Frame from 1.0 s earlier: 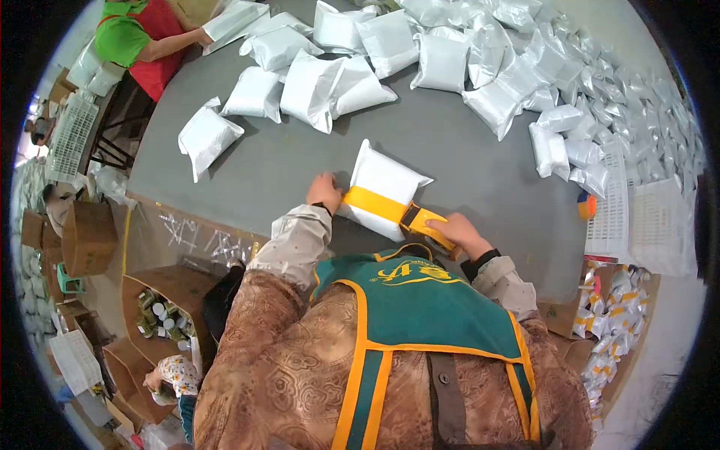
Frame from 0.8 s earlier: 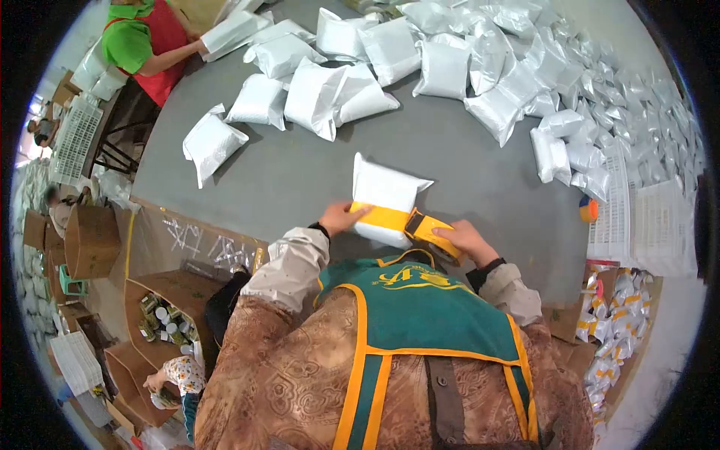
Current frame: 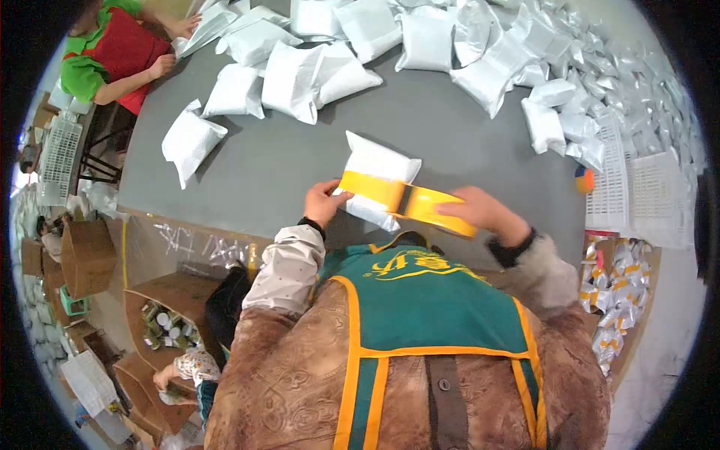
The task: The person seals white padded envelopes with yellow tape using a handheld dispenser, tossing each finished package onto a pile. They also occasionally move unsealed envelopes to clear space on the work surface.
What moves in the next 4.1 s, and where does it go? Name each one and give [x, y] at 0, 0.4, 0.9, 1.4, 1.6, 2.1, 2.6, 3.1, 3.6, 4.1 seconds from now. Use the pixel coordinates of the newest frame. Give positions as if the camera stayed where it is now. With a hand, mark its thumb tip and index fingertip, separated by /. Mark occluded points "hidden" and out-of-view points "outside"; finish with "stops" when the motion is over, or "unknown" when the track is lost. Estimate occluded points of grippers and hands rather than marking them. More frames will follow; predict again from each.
white padded envelope: [378, 182] [387, 183] [368, 165] [642, 246] hidden hidden hidden hidden hidden hidden
yellow handheld tape dispenser: [434, 210] [429, 219] [468, 184] [486, 186] [486, 186] [473, 179] [468, 183] [412, 209] [392, 205] [439, 194]
white padded envelope: [292, 81] [292, 81] [292, 81] [327, 78] [325, 77] [281, 132] [309, 163] [338, 179] stops
left hand: [349, 195]/[343, 182] [361, 196]/[359, 187] [341, 200]/[348, 194] [301, 86]/[281, 61] [301, 91]/[282, 59] [292, 172]/[281, 160] [322, 180]/[303, 180] [376, 188]/[382, 188] [346, 182]/[350, 179] [300, 152]/[299, 152]
right hand: [441, 210]/[449, 212] [429, 219]/[444, 219] [447, 191]/[467, 167] [637, 269]/[631, 253] [646, 254]/[641, 250] [462, 196]/[474, 188] [457, 199]/[470, 192] [422, 220]/[422, 209] [403, 216]/[405, 205] [436, 190]/[451, 193]

